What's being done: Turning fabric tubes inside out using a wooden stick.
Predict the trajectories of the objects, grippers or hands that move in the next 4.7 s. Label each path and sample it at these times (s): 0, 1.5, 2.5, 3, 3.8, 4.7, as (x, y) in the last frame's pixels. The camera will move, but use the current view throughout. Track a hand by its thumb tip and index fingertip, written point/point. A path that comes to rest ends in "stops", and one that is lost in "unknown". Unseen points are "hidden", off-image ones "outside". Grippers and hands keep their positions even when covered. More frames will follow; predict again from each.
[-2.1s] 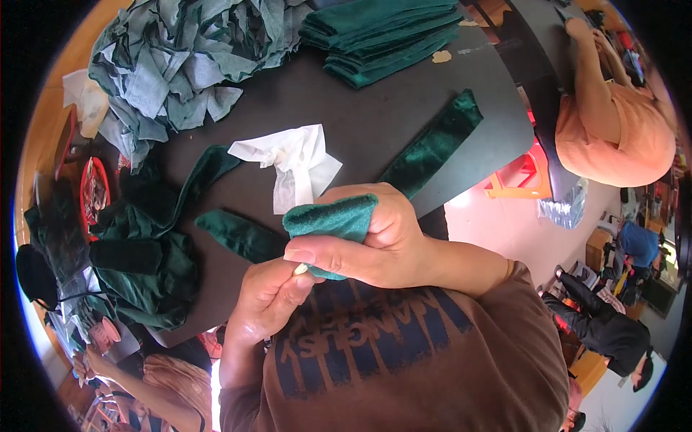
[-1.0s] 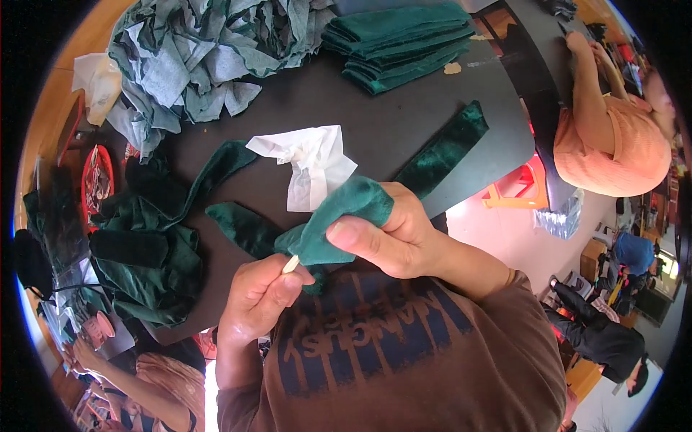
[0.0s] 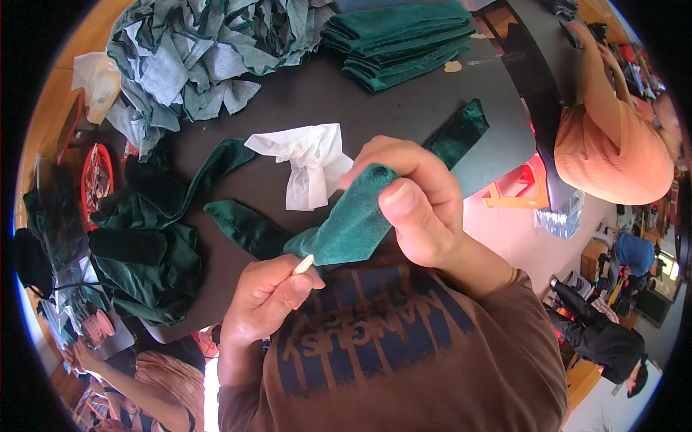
wooden stick: (304, 265) (284, 242) (295, 260) (296, 269) (303, 280) (311, 282)
green velvet fabric tube: (348, 225) (306, 199) (322, 203) (328, 224) (334, 237) (344, 242)
left hand: (306, 280)/(314, 288) (287, 251)/(310, 254) (296, 269)/(319, 283) (296, 282)/(311, 292) (304, 294)/(323, 305) (322, 293)/(330, 293)
right hand: (382, 202)/(353, 178) (344, 235)/(333, 176) (333, 211)/(334, 207) (348, 210)/(337, 204) (350, 236)/(336, 235) (357, 259)/(373, 253)

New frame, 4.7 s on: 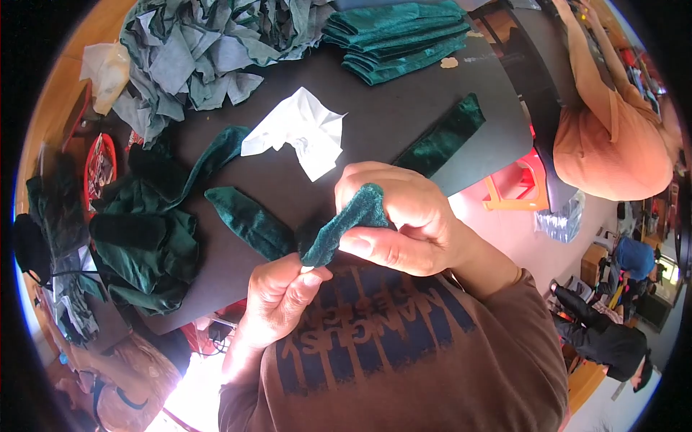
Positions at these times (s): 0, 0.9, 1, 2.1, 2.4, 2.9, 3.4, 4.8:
wooden stick: (307, 269) (306, 263) (305, 261) (300, 259) (298, 262) (287, 265) (282, 265) (173, 166)
green velvet fabric tube: (341, 227) (337, 238) (338, 236) (342, 205) (336, 215) (328, 225) (330, 239) (390, 172)
left hand: (317, 279)/(326, 281) (319, 269)/(318, 268) (319, 269)/(317, 269) (313, 269)/(313, 263) (308, 268)/(301, 269) (298, 272)/(291, 271) (297, 263)/(289, 247) (245, 227)/(236, 207)
right hand: (352, 239)/(369, 234) (353, 227)/(346, 212) (355, 227)/(346, 208) (320, 237)/(334, 221) (314, 243)/(330, 227) (308, 251)/(324, 234) (313, 265)/(316, 247) (362, 182)/(347, 145)

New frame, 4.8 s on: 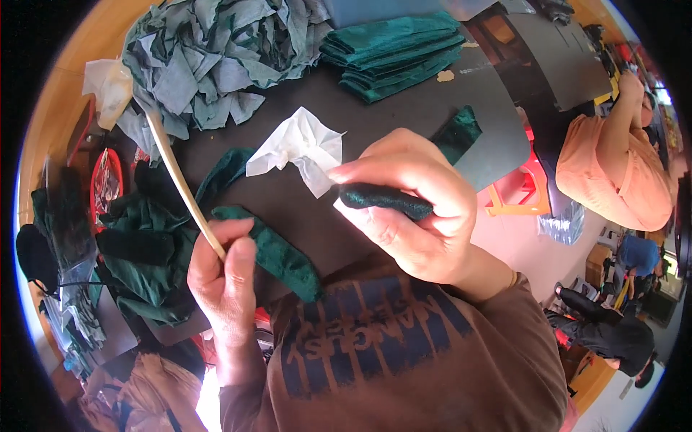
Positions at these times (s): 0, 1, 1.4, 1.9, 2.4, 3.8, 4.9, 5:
wooden stick: (182, 186) (268, 167) (327, 147) (387, 174) (376, 151) (206, 224) (203, 236) (204, 233)
green velvet fabric tube: (384, 200) (418, 193) (439, 189) (451, 186) (434, 164) stops
left hand: (252, 244)/(242, 224) (321, 244)/(315, 233) (372, 239)/(357, 201) (389, 238)/(376, 223) (385, 210)/(371, 186) (239, 266)/(239, 254) (233, 262)/(237, 251) (233, 258)/(236, 249)
right hand: (360, 206)/(345, 171) (498, 125)/(491, 112) (509, 125)/(511, 107) (495, 140)/(504, 125) (472, 111)/(482, 100) (329, 274)/(322, 267) (356, 265)/(347, 265) (369, 293)/(363, 293)

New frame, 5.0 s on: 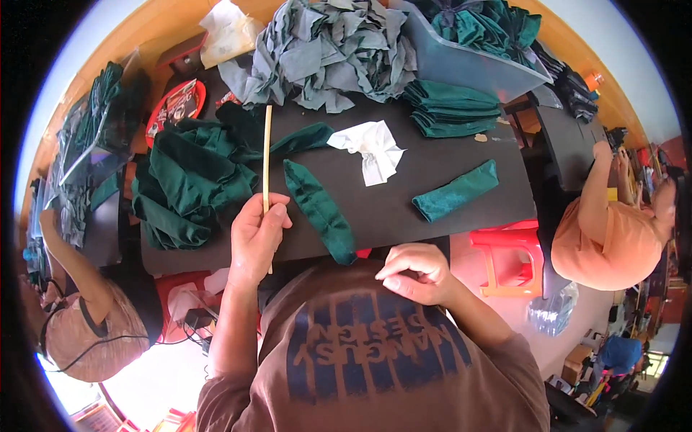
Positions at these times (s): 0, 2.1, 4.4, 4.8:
wooden stick: (266, 175) (298, 168) (288, 149) (294, 168)
left hand: (280, 208)/(285, 203) (277, 202)/(276, 194) (286, 190)/(274, 185) (297, 207)/(290, 210)

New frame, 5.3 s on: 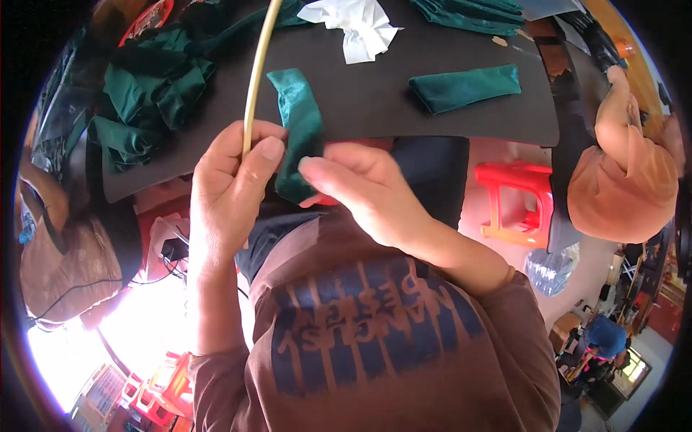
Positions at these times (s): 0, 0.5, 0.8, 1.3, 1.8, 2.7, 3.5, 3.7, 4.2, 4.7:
wooden stick: (255, 81) (265, 126) (260, 145) (267, 140) (262, 118) (256, 132) (263, 111) (266, 116) (244, 127) (327, 147)
green velvet fabric tube: (299, 135) (332, 162) (335, 165) (326, 184) (346, 149) (327, 149) (317, 138) (309, 137) (317, 155) (344, 115)
left hand: (273, 143)/(277, 142) (317, 219)/(306, 192) (302, 191)/(303, 188) (316, 191)/(313, 159) (317, 190)/(308, 152) (294, 175)/(299, 170) (307, 173)/(303, 168) (310, 175)/(302, 163) (296, 167)/(292, 144) (304, 217)/(317, 212)
right hand: (312, 161)/(309, 188) (329, 204)/(347, 214) (338, 199)/(353, 216) (326, 257)/(333, 245) (368, 141)/(348, 133) (342, 184)/(321, 163) (351, 148)/(360, 115) (334, 166)/(341, 146) (347, 168)/(349, 153) (367, 116)/(373, 111)

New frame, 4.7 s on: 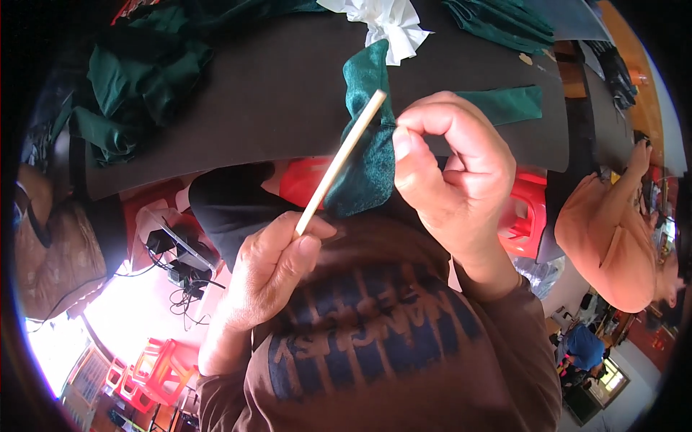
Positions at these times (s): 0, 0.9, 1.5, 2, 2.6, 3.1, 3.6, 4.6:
wooden stick: (339, 162) (322, 233) (318, 234) (318, 245) (317, 237) (309, 238) (316, 242) (316, 250)
green velvet fabric tube: (370, 135) (359, 153) (370, 184) (370, 194) (366, 193) (374, 177) (370, 185) (342, 195)
left hand: (312, 243)/(323, 233) (317, 256)/(349, 269) (311, 251)/(333, 259) (315, 263)/(329, 263) (311, 250)/(326, 256) (308, 252)/(321, 257) (316, 253)/(318, 243) (323, 261)/(322, 248)
right hand: (396, 140)/(407, 136) (407, 156)/(392, 63) (401, 142)/(378, 165) (398, 177)/(394, 192) (379, 160)/(381, 160) (362, 184)/(364, 172) (337, 222)/(337, 208) (333, 220)/(314, 186)

